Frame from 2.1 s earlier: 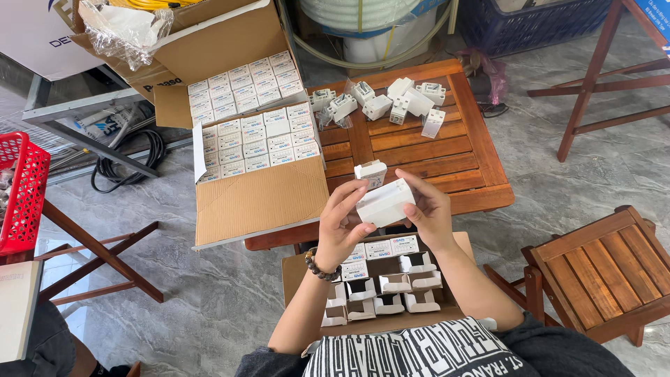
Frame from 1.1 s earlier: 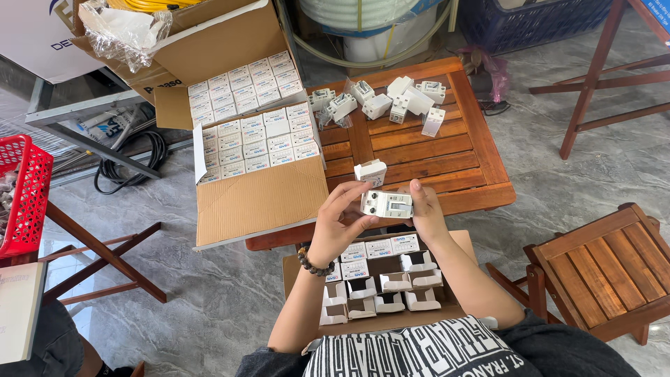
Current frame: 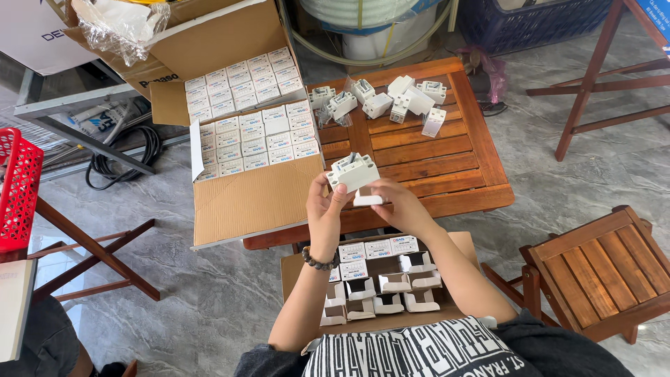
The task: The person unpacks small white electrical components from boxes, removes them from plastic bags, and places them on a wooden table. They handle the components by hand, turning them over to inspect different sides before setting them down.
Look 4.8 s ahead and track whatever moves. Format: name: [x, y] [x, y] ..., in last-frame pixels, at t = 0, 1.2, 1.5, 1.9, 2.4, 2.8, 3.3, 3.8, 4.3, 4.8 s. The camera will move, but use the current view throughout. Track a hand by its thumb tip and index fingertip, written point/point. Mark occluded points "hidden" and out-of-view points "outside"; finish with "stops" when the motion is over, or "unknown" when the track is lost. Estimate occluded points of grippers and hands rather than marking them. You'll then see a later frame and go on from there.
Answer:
white circuit breaker: [353, 173] [357, 190] [356, 195] [353, 202] [354, 200] [353, 202] [355, 201] stops
small white product box: [366, 195] [367, 210] [366, 211] [361, 212] [359, 208] [353, 211] [349, 208] [354, 210] stops
small clear bag of screws: hidden hidden hidden hidden hidden hidden hidden hidden [353, 127] [377, 140]
left hand: [341, 185]/[336, 174] [358, 196]/[347, 180] [357, 200]/[347, 183] [356, 211]/[348, 191] [353, 213]/[354, 198] [351, 212]/[355, 204] [342, 211]/[351, 202] [344, 241]/[347, 225] [340, 251]/[345, 236] [355, 238]/[359, 223]
right hand: [371, 206]/[373, 201] [375, 221]/[376, 213] [374, 222]/[374, 214] [374, 221]/[374, 212] [377, 217]/[372, 208] [378, 215]/[369, 205] [373, 225]/[365, 209] [360, 150]/[353, 140] [346, 149]/[346, 126] [377, 140]/[372, 135]

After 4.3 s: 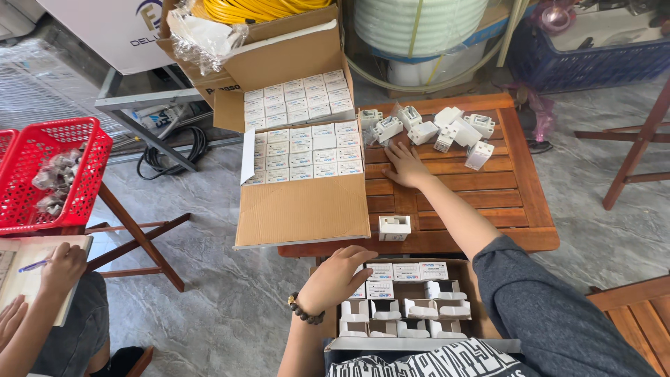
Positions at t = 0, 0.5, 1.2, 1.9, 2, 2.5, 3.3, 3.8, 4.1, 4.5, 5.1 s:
small clear bag of screws: [392, 150] [415, 165] [417, 218] [398, 213] [399, 213] [404, 220] [422, 211] [421, 222] [409, 227] [406, 225] [404, 223]
left hand: [369, 270]/[375, 256] [387, 260]/[391, 245] [415, 223]/[419, 205] [394, 209]/[396, 214] [391, 207]/[395, 212] [399, 220]/[400, 214] [403, 223]/[411, 210] [411, 231]/[409, 218] [406, 228]/[402, 218] [404, 227]/[403, 225] [396, 218]/[403, 204]
right hand: [382, 170]/[384, 148] [415, 165]/[410, 160] [419, 217]/[418, 181] [408, 223]/[406, 227] [407, 222]/[405, 228] [401, 229]/[399, 210] [424, 211]/[416, 211] [420, 217]/[415, 210] [411, 227]/[407, 217] [430, 208]/[425, 188] [406, 225]/[406, 214]

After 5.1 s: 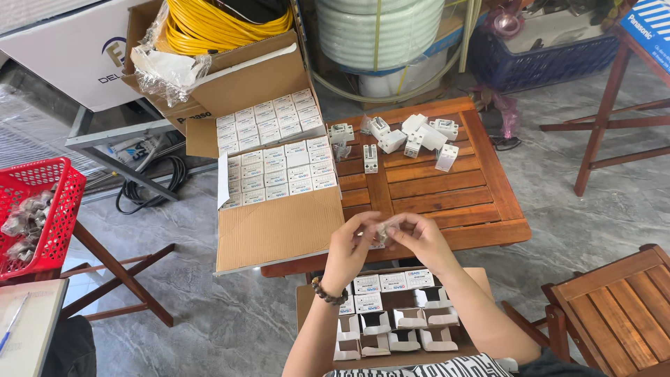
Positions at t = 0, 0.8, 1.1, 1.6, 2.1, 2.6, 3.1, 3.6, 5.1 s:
small clear bag of screws: [383, 232] [392, 233] [400, 236] [392, 224] [392, 231] [383, 238] [385, 235] [384, 226] [383, 221]
left hand: [375, 228]/[380, 214] [382, 231]/[384, 218] [393, 244]/[399, 233] [384, 235]/[389, 228] [387, 235]/[393, 229] [384, 235]/[384, 221] [387, 241]/[387, 235] [375, 228]/[372, 211] [379, 227]/[375, 224]
right hand: [386, 233]/[384, 223] [393, 220]/[392, 228] [402, 211]/[400, 230] [399, 222]/[393, 210] [400, 222]/[399, 206] [396, 229]/[388, 217] [412, 237]/[398, 203] [389, 231]/[388, 228] [384, 234]/[389, 227]

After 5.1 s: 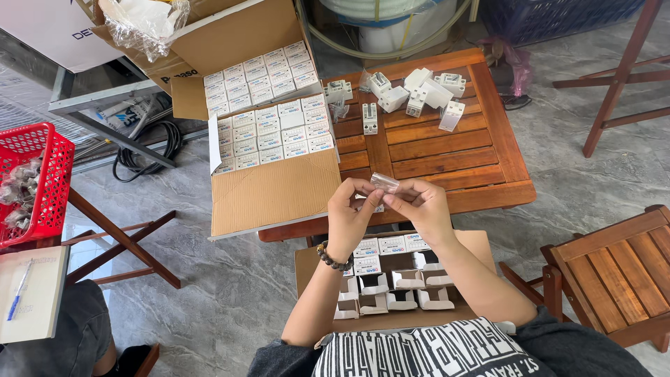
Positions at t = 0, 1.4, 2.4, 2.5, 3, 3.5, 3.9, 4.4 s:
small clear bag of screws: [383, 185] [390, 193] [390, 195] [387, 197] [390, 200] [370, 187] [375, 192] [381, 199]
left hand: [380, 191]/[375, 189] [377, 195]/[374, 191] [384, 206]/[379, 203] [385, 207]/[382, 203] [385, 201]/[389, 191] [363, 182]/[363, 179] [365, 195]/[367, 194] [370, 198]/[377, 197]
right hand: [384, 199]/[389, 191] [399, 186]/[403, 190] [404, 186]/[398, 184] [398, 191]/[395, 186] [392, 191]/[390, 186] [375, 214]/[372, 209] [380, 205]/[379, 196] [380, 211]/[381, 191]

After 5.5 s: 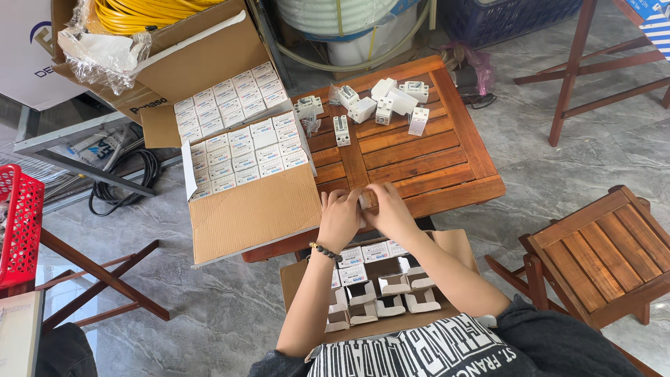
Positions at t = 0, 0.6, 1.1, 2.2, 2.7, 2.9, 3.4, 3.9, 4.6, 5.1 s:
small white product box: [364, 207] [375, 199] [376, 203] [372, 201] [372, 199] [375, 201] [361, 241] [371, 263] [383, 267] hidden
left hand: [354, 210]/[360, 193] [360, 204]/[363, 189] [379, 214]/[369, 190] [359, 196]/[364, 190] [373, 212]/[361, 189] [368, 211]/[367, 186] [356, 252]/[357, 224] [368, 274]/[367, 248] [380, 271]/[385, 257] [401, 259]/[406, 260]
right hand: [363, 213]/[365, 190] [389, 198]/[394, 199] [390, 200]/[382, 196] [380, 190]/[374, 187] [378, 189]/[375, 187] [378, 188]/[374, 187] [370, 227]/[365, 222] [404, 274]/[407, 270] [420, 247]/[415, 238] [419, 257]/[422, 245]

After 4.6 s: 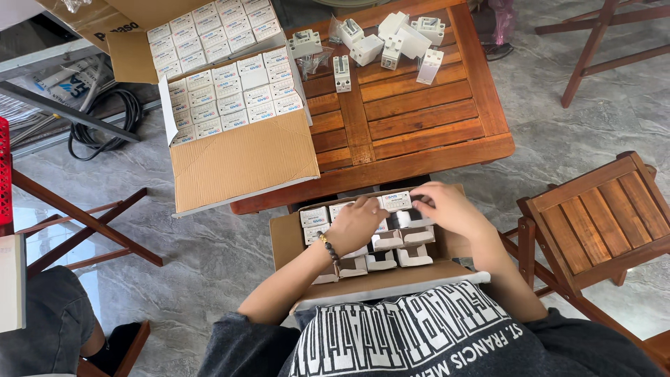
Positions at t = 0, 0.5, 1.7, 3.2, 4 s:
small white product box: [415, 218] [415, 213] [366, 135] [355, 152] [355, 152]
white circuit breaker: [429, 66] [429, 66] [429, 66] [393, 63] [363, 128]
left hand: [373, 229]/[380, 215] [395, 217]/[400, 219] [356, 153]/[351, 115] [356, 135]/[348, 87] [321, 131]/[339, 101]
right hand: [417, 206]/[412, 198] [414, 217]/[418, 205] [380, 145]/[368, 105] [406, 63]/[412, 52] [373, 142]/[375, 87]

